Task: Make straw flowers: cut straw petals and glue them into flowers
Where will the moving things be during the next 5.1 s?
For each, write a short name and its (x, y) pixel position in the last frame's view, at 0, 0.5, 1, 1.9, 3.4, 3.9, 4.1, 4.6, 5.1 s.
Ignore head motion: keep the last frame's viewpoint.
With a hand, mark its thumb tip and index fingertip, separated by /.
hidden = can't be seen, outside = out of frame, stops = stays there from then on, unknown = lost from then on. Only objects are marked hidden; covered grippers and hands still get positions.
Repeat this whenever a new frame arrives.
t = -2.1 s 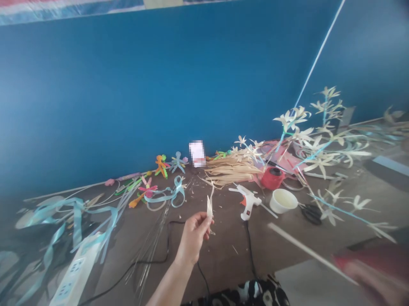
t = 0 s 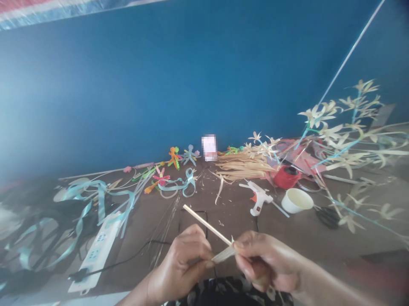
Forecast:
pale flat straw petal piece: (224, 254) (209, 213) (218, 211) (221, 224) (218, 210) (212, 211) (215, 210) (211, 212) (208, 206)
thin wooden stick: (208, 225) (235, 187) (200, 205) (209, 198) (221, 192) (222, 193) (226, 187) (223, 186) (220, 192)
left hand: (212, 264)/(217, 273) (208, 228)/(209, 234) (219, 225)/(218, 226) (216, 237)/(210, 243) (214, 221)/(215, 219) (211, 213)/(212, 216) (214, 214)/(213, 216) (208, 204)/(212, 211) (205, 202)/(207, 209)
right hand: (235, 243)/(253, 274) (246, 203)/(241, 214) (220, 218)/(225, 226) (227, 214)/(236, 220) (218, 213)/(222, 221) (217, 214)/(220, 218) (218, 209)/(221, 213) (215, 207)/(218, 211) (212, 214)/(216, 220)

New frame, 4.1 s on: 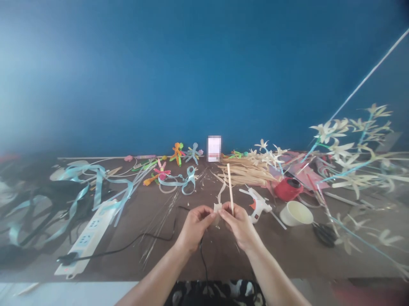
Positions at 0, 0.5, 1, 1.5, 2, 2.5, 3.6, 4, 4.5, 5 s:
pale flat straw petal piece: (217, 211) (213, 212) (210, 206) (214, 213) (217, 213) (216, 201) (215, 211) (217, 212) (218, 214) (217, 218)
thin wooden stick: (231, 189) (228, 187) (224, 194) (232, 189) (236, 187) (232, 189) (231, 190) (234, 188) stops
left hand: (216, 214)/(214, 216) (211, 204)/(213, 211) (208, 201)/(209, 208) (210, 203)/(211, 214) (215, 200)/(217, 211) (215, 205)/(214, 212) (216, 216)/(216, 216) (213, 211)/(213, 217) (216, 217)/(216, 220) (213, 211)/(214, 216)
right hand: (221, 210)/(223, 214) (217, 207)/(220, 213) (214, 215)/(217, 221) (219, 210)/(219, 212) (224, 203)/(226, 209) (222, 207)/(222, 212) (223, 211)/(222, 216) (223, 209)/(225, 212) stops

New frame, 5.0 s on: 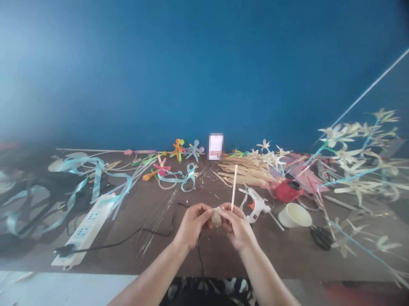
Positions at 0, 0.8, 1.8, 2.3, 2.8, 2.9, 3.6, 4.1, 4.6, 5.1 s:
pale flat straw petal piece: (216, 217) (209, 204) (209, 204) (208, 207) (207, 204) (204, 207) (206, 202) stops
thin wooden stick: (234, 188) (226, 191) stops
black-handled scissors: (321, 235) hidden hidden hidden hidden (239, 251) (228, 243) stops
left hand: (212, 210)/(213, 215) (208, 211)/(209, 208) (211, 212)/(211, 209) (208, 208)/(207, 209) (210, 212)/(207, 209) (209, 212)/(206, 212) (206, 207)/(208, 209) (207, 207)/(209, 208) (210, 207)/(210, 210) (210, 208)/(211, 210)
right hand: (222, 209)/(224, 212) (229, 208)/(233, 191) unknown

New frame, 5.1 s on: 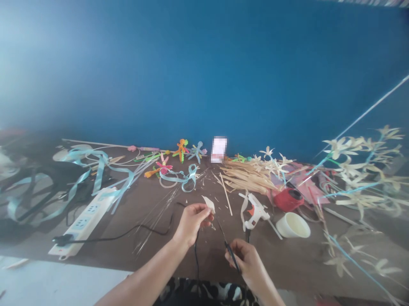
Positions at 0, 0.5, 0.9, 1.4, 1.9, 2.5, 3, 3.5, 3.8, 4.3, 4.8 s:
pale flat straw petal piece: (210, 205) (210, 205) (212, 206) (211, 207) (213, 206) (215, 206) (216, 207) (218, 209) stops

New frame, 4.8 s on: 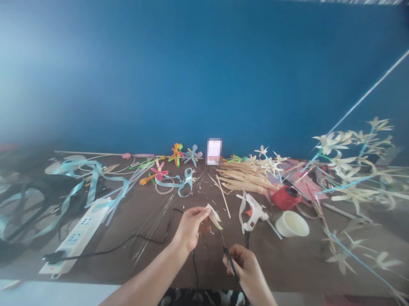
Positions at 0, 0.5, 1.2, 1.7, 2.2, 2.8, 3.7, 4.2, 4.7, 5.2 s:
pale flat straw petal piece: (214, 216) (214, 217) (214, 219) (214, 217) (215, 217) (216, 220) (207, 216) (216, 204) (214, 214) (215, 207)
black-handled scissors: (226, 248) (226, 249) (225, 249) (223, 246) (223, 244) (222, 244) (232, 239) (237, 216) (230, 209) (238, 200)
left hand: (209, 210)/(212, 213) (209, 210)/(211, 214) (209, 212)/(211, 215) (209, 212)/(211, 216) (211, 212)/(213, 217) (211, 213)/(212, 219) (208, 207)/(204, 209) (216, 206)/(215, 206) (215, 216)/(215, 199) (214, 215)/(214, 214)
right hand: (223, 256)/(230, 264) (223, 256)/(230, 263) (222, 257)/(229, 263) (220, 253)/(228, 261) (219, 249)/(227, 258) (219, 247)/(226, 256) (231, 243)/(234, 254) (227, 224)/(230, 218) (221, 218)/(227, 217) (231, 208)/(230, 208)

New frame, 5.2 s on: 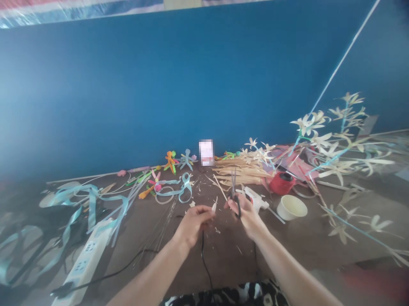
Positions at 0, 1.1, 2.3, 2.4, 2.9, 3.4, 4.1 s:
black-handled scissors: (234, 196) (226, 233) (228, 237) (228, 237) (229, 238) (231, 239) (233, 239)
right hand: (228, 205)/(229, 204) (222, 243)/(230, 244) (223, 244)/(233, 248) (223, 243)/(233, 248) (224, 244)/(235, 248) (226, 248)/(237, 249) (231, 244)/(238, 249)

